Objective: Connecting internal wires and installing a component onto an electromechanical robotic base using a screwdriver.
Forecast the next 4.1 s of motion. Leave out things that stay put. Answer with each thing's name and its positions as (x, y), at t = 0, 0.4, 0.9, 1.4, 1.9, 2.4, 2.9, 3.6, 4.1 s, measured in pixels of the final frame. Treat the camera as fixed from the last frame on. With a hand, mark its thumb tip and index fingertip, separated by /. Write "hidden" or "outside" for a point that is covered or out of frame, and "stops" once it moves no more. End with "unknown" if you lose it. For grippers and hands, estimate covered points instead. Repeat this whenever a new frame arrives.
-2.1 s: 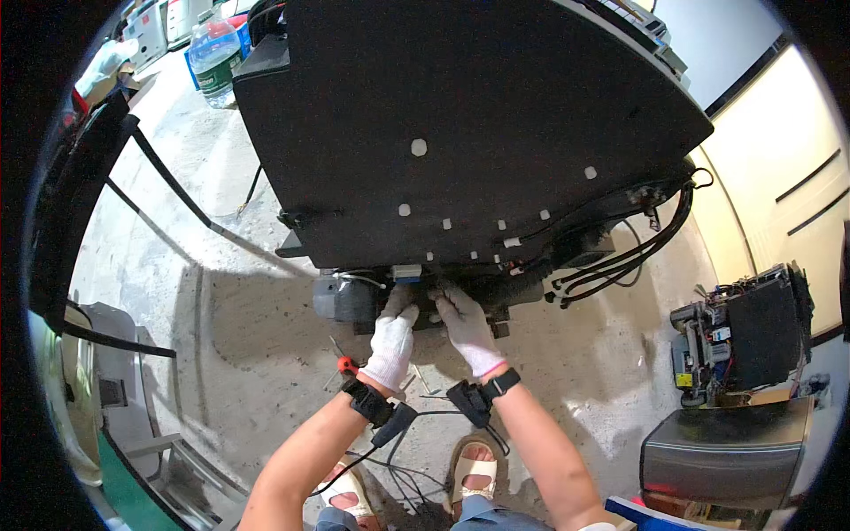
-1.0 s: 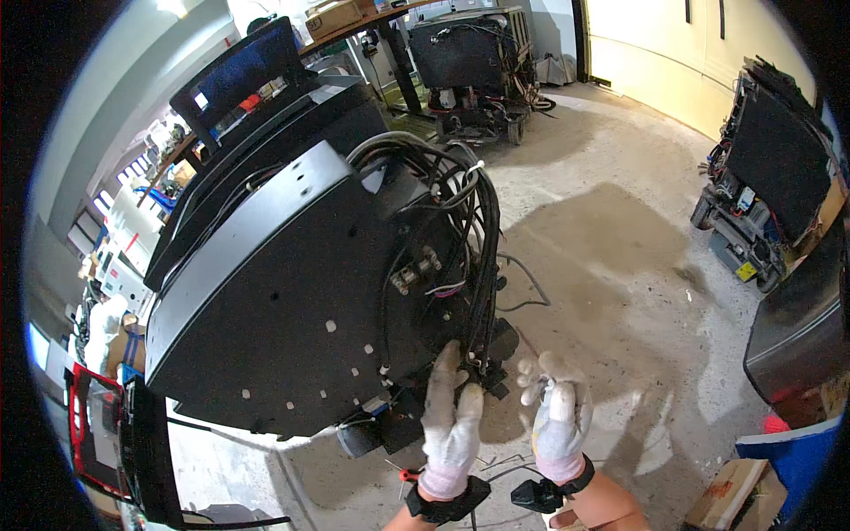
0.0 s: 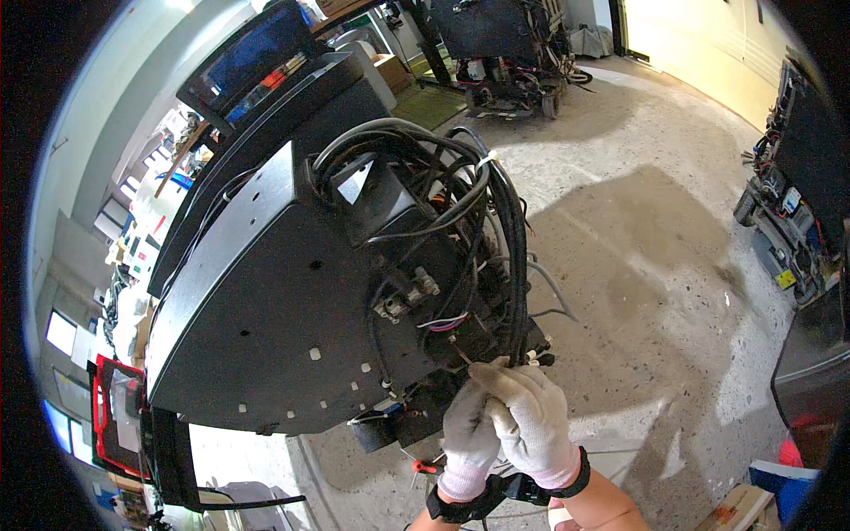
metal hex key: (465, 358) (468, 353) (470, 352) (468, 354) (489, 356) (521, 371) (538, 365) (558, 370) (544, 355)
left hand: (503, 398)/(498, 371) (476, 392)/(479, 368) (459, 399)/(460, 375) (497, 439)/(479, 423) (471, 387)/(483, 375) (498, 354)/(507, 363) (510, 345)/(528, 342) (530, 352)/(548, 349) (528, 338)/(540, 338)
right hand: (486, 405)/(484, 368) (485, 404)/(485, 371) (490, 396)/(490, 365) (479, 405)/(477, 366) (495, 388)/(510, 373) (543, 407)/(543, 406) (540, 393)/(545, 408) (583, 389)/(566, 409) (569, 385)/(569, 383)

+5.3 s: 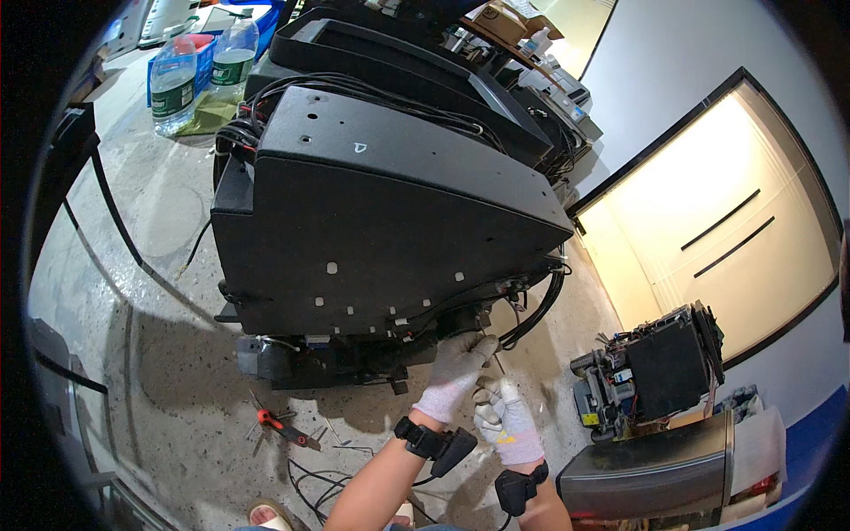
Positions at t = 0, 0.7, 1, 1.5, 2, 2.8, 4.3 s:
right hand: (507, 379)/(489, 387) (520, 373)/(497, 385) (516, 370)/(499, 371) (505, 378)/(512, 363) (503, 380)/(489, 379) (512, 381)/(498, 379) (509, 379)/(510, 374)

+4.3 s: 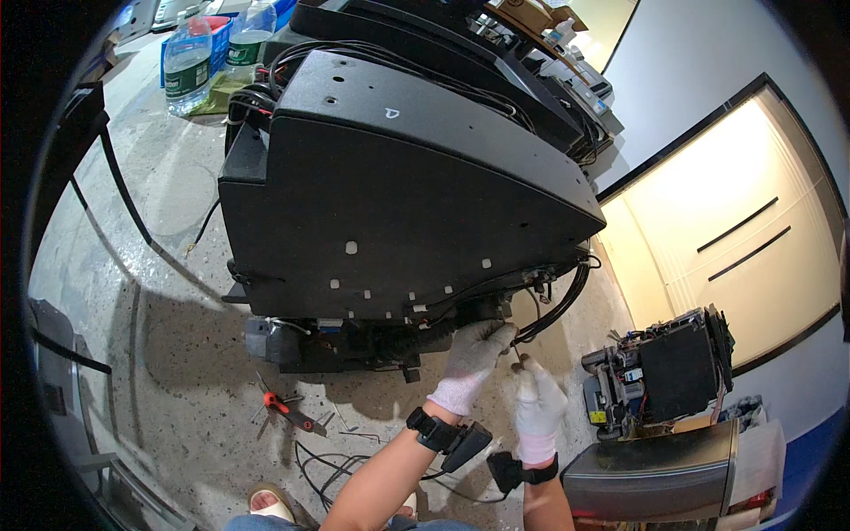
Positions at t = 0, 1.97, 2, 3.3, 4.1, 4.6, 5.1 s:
metal hex key: (515, 349) (517, 367) (515, 363) (519, 350) (522, 355) stops
right hand: (525, 372)/(526, 367) (522, 379)/(502, 386) (521, 380)/(500, 387) (526, 368)/(525, 358) (535, 373)/(520, 373) (530, 376)/(519, 378) (526, 377)/(512, 380)

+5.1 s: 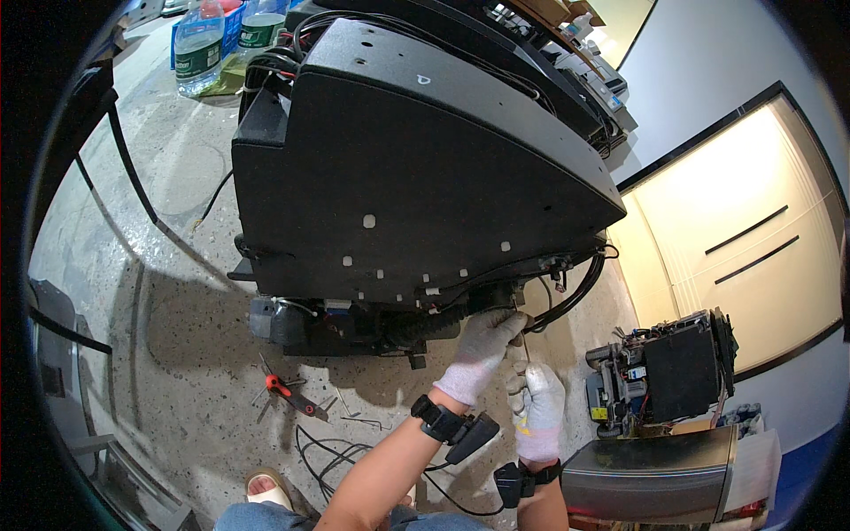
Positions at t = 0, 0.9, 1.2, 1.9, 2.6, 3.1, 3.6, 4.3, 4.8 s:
right hand: (535, 368)/(520, 370) (535, 362)/(517, 370) (533, 365)/(533, 360) (540, 366)/(521, 370) (553, 362)/(531, 364) (540, 365)/(518, 373) (531, 367)/(531, 362) (536, 358)/(532, 363) (533, 356)/(523, 367)

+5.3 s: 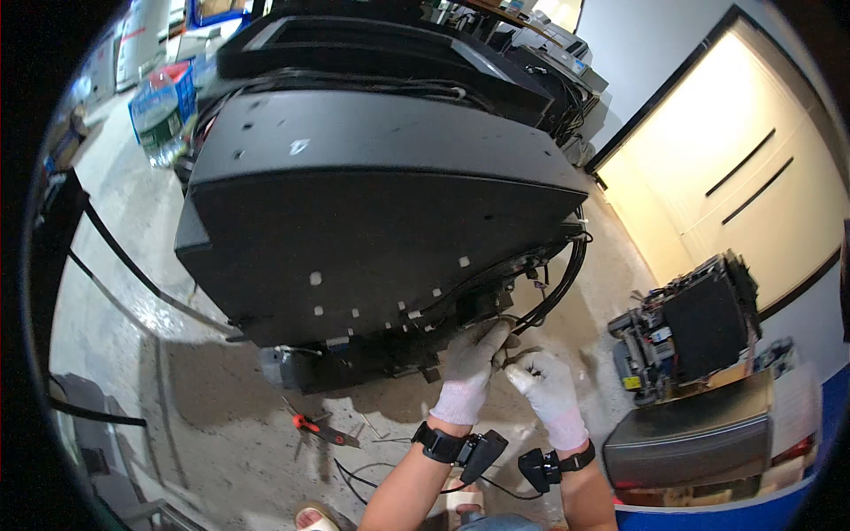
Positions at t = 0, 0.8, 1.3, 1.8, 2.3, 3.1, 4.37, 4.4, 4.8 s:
metal hex key: (506, 353) (474, 340) (476, 348) (473, 403) (467, 412) (415, 404) (451, 370) stops
left hand: (503, 327)/(512, 327) (462, 320)/(480, 297) (462, 347)/(471, 314) (376, 396)/(380, 379) (281, 447)/(281, 444) (311, 402)/(309, 393) (409, 348)/(390, 344) (411, 348)/(391, 344) (422, 348)/(406, 351)
right hand: (508, 371)/(517, 375) (483, 377)/(476, 377) (494, 382)/(488, 387) (489, 421)/(489, 423) (480, 432)/(481, 437) (431, 403)/(422, 405) (465, 381)/(442, 380) (467, 381)/(443, 381) (470, 383)/(449, 386)

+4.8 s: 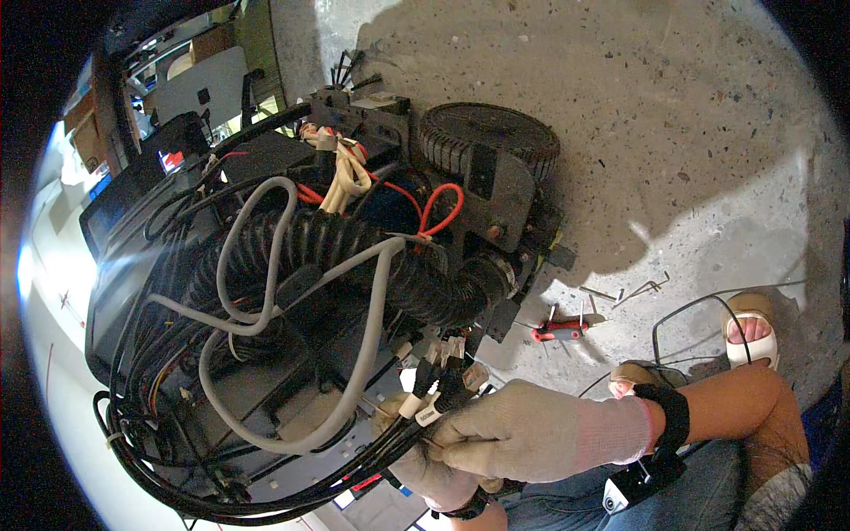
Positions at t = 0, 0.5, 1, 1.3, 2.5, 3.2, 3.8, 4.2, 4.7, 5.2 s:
metal hex key: (425, 442) (425, 441) (375, 398) (412, 410) (447, 415) (453, 411) (443, 412) (444, 408) (441, 417) (447, 415)
left hand: (391, 421)/(408, 401) (385, 427)/(401, 404) (386, 417)/(397, 396) (405, 406)/(401, 378) (399, 385)/(423, 362) (398, 396)/(413, 378) (392, 399)/(408, 375) (397, 404)/(394, 362) (391, 397)/(412, 367) (386, 392)/(400, 364)
right hand: (449, 456)/(440, 455) (442, 457)/(450, 468) (442, 461)/(455, 442) (452, 442)/(463, 427) (463, 423)/(472, 459) (456, 404)/(474, 441) (454, 445)/(471, 427) (452, 438)/(484, 420) (453, 438)/(469, 466) (448, 424)/(464, 456)

